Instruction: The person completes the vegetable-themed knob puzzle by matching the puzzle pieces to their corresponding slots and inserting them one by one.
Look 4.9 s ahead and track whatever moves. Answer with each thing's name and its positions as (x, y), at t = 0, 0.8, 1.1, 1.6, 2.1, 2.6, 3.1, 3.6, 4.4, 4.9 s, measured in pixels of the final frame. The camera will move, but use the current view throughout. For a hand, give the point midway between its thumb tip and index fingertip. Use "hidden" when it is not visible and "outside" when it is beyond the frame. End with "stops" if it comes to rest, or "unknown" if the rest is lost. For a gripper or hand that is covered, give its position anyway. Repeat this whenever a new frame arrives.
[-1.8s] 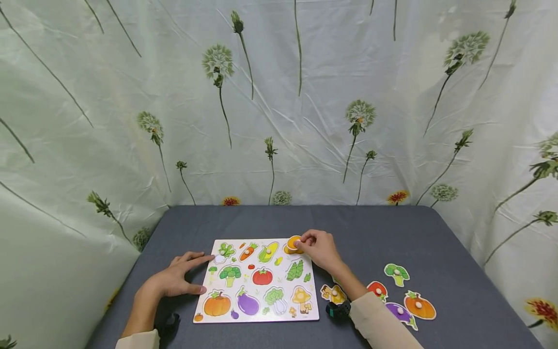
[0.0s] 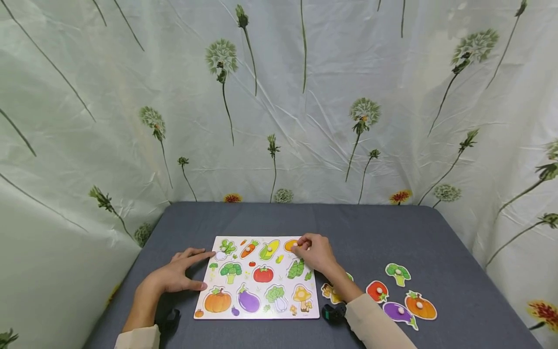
green broccoli puzzle piece: (398, 273) (398, 273) (398, 273) (398, 273) (398, 273) (397, 272) (397, 272) (394, 269) (359, 250) (331, 248)
right hand: (293, 249) (319, 254) (335, 254) (360, 260) (389, 269) (394, 274) (395, 276) (393, 271) (358, 253) (329, 251)

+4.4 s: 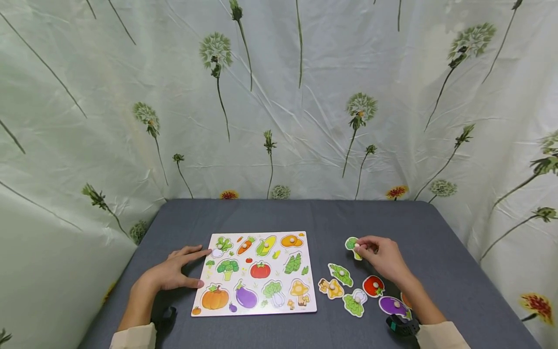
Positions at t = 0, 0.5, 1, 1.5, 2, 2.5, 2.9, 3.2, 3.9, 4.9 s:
green broccoli puzzle piece: (356, 246) (327, 244) (304, 244) (274, 252) (245, 260) (233, 264) (229, 266) stops
right hand: (355, 249) (326, 247) (301, 248) (271, 255) (242, 264) (229, 268) (225, 269) (222, 269) (221, 270) (264, 258)

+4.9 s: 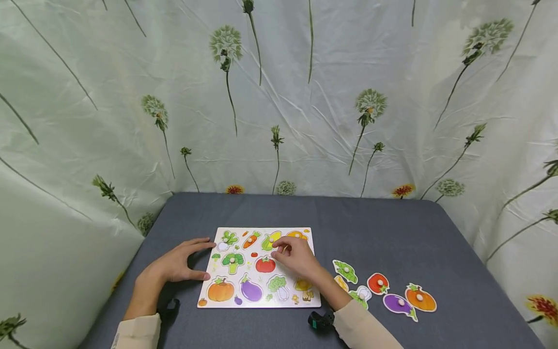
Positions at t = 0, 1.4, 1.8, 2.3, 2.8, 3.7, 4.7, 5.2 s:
red tomato puzzle piece: (378, 283) (378, 283) (378, 283) (378, 283) (378, 283) (378, 282) (348, 260) (331, 255)
right hand: (269, 253) (350, 256) (367, 264) (370, 278) (372, 280) (376, 284) (345, 264) (328, 257)

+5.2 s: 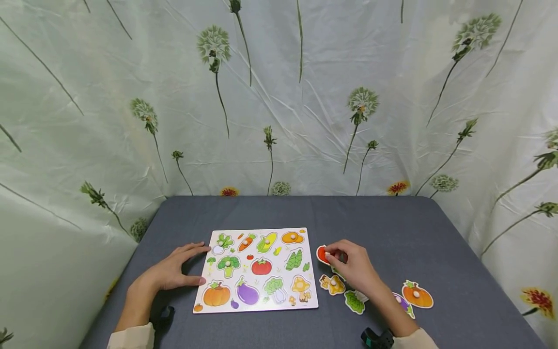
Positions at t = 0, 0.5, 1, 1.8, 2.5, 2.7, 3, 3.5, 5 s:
red tomato puzzle piece: (327, 255) (302, 255) (280, 261) (261, 265) stops
right hand: (324, 257) (298, 258) (275, 264) (256, 267) (255, 266) (255, 267) (255, 266) (264, 266) (331, 262)

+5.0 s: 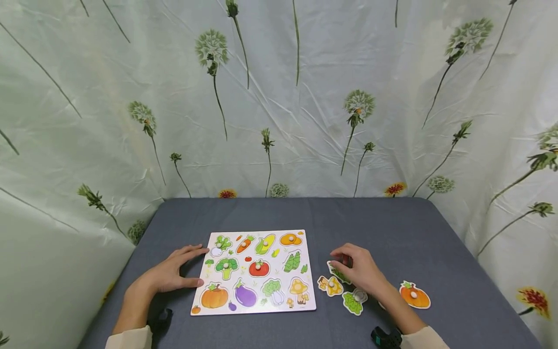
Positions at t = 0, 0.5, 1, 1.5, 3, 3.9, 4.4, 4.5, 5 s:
green pea pod puzzle piece: (339, 271) (339, 271) (340, 272) (339, 272) (321, 256) (298, 261) (292, 262) stops
right hand: (328, 263) (336, 271) (336, 274) (338, 274) (319, 259) (297, 264) (291, 265) stops

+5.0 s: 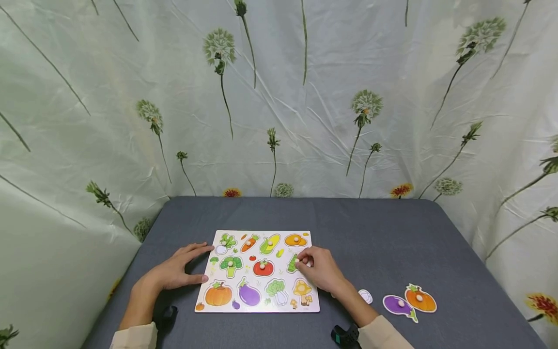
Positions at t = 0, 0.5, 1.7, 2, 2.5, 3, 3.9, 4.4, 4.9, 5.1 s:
orange pumpkin puzzle piece: (420, 299) (420, 299) (420, 299) (420, 299) hidden hidden (419, 298) (417, 294) (391, 273) (376, 267)
right hand: (294, 265) (295, 265) (323, 264) (343, 262) (375, 267) (396, 284) (415, 300) (416, 299) (389, 278) (374, 272)

